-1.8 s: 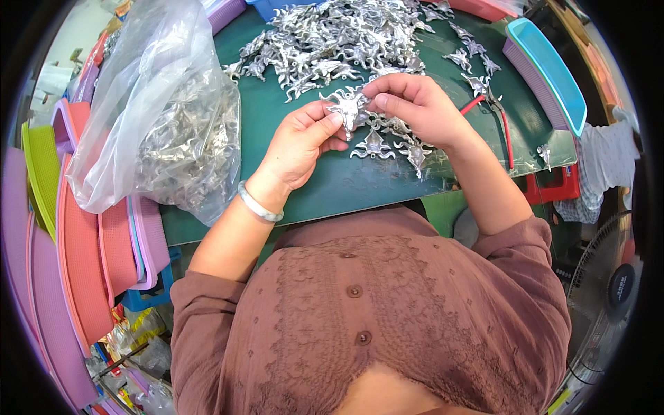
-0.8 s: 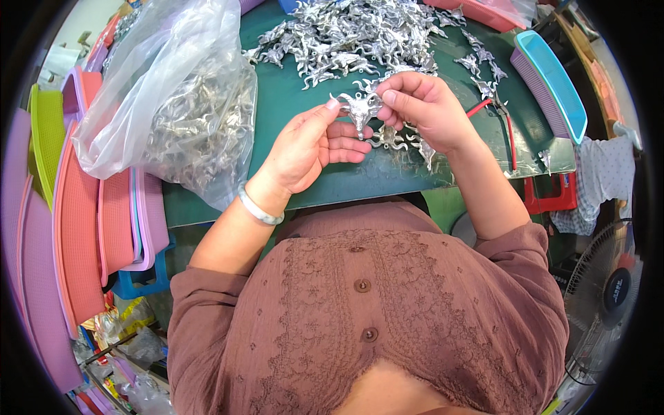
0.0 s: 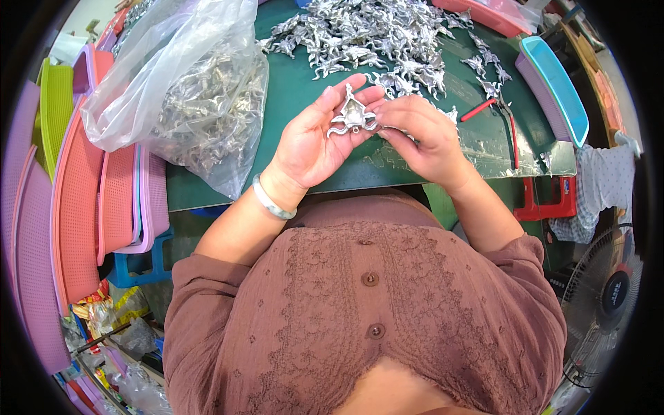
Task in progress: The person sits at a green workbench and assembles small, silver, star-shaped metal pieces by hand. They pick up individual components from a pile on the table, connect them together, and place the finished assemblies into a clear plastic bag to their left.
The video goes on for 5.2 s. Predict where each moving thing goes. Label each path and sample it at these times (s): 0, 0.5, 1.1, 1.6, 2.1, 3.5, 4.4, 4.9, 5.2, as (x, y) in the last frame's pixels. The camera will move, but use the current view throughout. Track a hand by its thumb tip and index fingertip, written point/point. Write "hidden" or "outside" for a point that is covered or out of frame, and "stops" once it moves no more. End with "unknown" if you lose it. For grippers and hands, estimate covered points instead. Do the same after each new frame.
silver bull-head pendant: (352, 115) (334, 128) (351, 131) (348, 137) (343, 137) (175, 42) hidden hidden hidden
silver bull-head pendant: (394, 128) (393, 128) (384, 115) (376, 117) (373, 116) (186, 28) hidden hidden hidden
silver bull-head pendant: hidden (388, 102) (388, 102) (388, 102) (388, 102) (388, 102) (388, 102) (387, 95) (371, 94)
left hand: (326, 85)/(363, 80) (331, 103)/(345, 95) (361, 111)/(368, 109) (355, 107)/(365, 114) (349, 106)/(362, 114) (158, 27)/outside (358, 130)/(362, 102) (376, 113)/(375, 102) (349, 85)/(358, 92)
right hand: (386, 131)/(382, 118) (409, 138)/(413, 127) (407, 111)/(403, 110) (405, 95)/(394, 111) (401, 93)/(396, 109) (417, 109)/(415, 96) (394, 109)/(394, 107) (407, 105)/(404, 97) (396, 100)/(391, 84)

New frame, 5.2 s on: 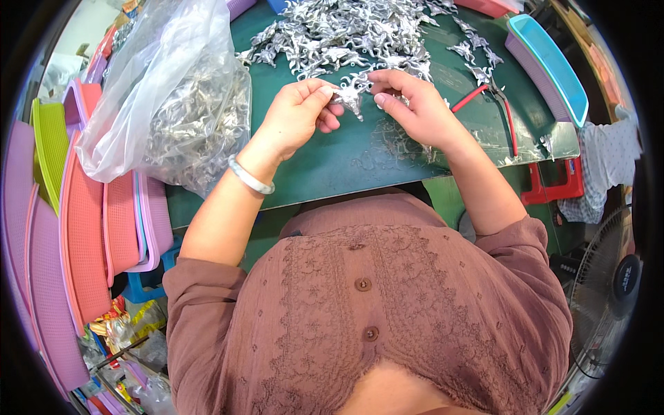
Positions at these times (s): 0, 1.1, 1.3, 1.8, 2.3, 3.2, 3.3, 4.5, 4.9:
silver bull-head pendant: (350, 96) (348, 109) (348, 108) (322, 146) (305, 140) stops
silver bull-head pendant: (363, 81) (363, 81) (363, 81) (363, 81) (355, 77) (341, 114) (341, 115) (331, 116) (325, 119)
left hand: (331, 89)/(341, 94) (334, 116)/(338, 92) (335, 121)/(338, 91) (326, 119)/(335, 118) (325, 115)/(328, 103) (318, 100)/(331, 100) (317, 101)/(331, 101) (313, 105)/(332, 114) (308, 105)/(331, 113)
right hand: (380, 98)/(374, 83) (379, 108)/(370, 103) (379, 118)/(369, 104) (386, 86)/(385, 75) (367, 75)/(369, 74) (365, 85)/(365, 106) (365, 85)/(365, 106) (390, 101)/(386, 90) (397, 117)/(394, 96)

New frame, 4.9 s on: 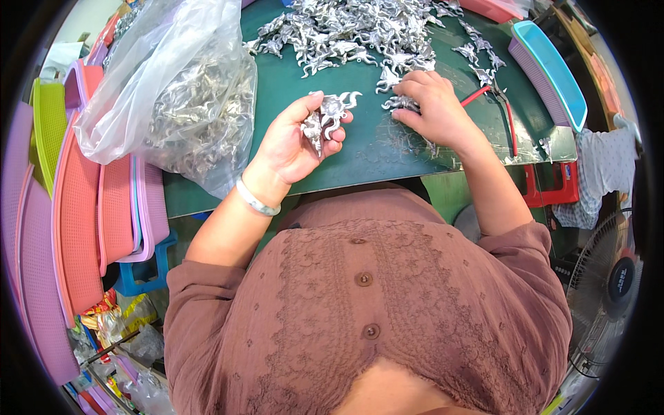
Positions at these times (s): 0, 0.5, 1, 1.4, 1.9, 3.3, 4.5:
silver bull-head pendant: (312, 131) (309, 139) (313, 145) (318, 143) (314, 143) (76, 96) hidden
silver bull-head pendant: (333, 109) (330, 122) (325, 127) (318, 114) (316, 116) (66, 68) hidden
silver bull-head pendant: (389, 79) (385, 80) (378, 72) (353, 81) (348, 93) hidden hidden
silver bull-head pendant: (402, 103) (393, 113) (393, 113) (393, 113) (393, 113) (393, 113) (355, 116)
left hand: (315, 95)/(338, 105) (322, 106)/(336, 102) (327, 111)/(335, 112) (331, 90)/(337, 87) (323, 87)/(332, 89) (69, 42)/(75, 28) (338, 102)/(346, 107)
right hand: (401, 112)/(398, 92) (391, 88)/(390, 72) (377, 78)/(376, 69) (358, 64)/(356, 68) (373, 72)/(360, 80) (411, 102)/(405, 88) (382, 104)/(374, 103)

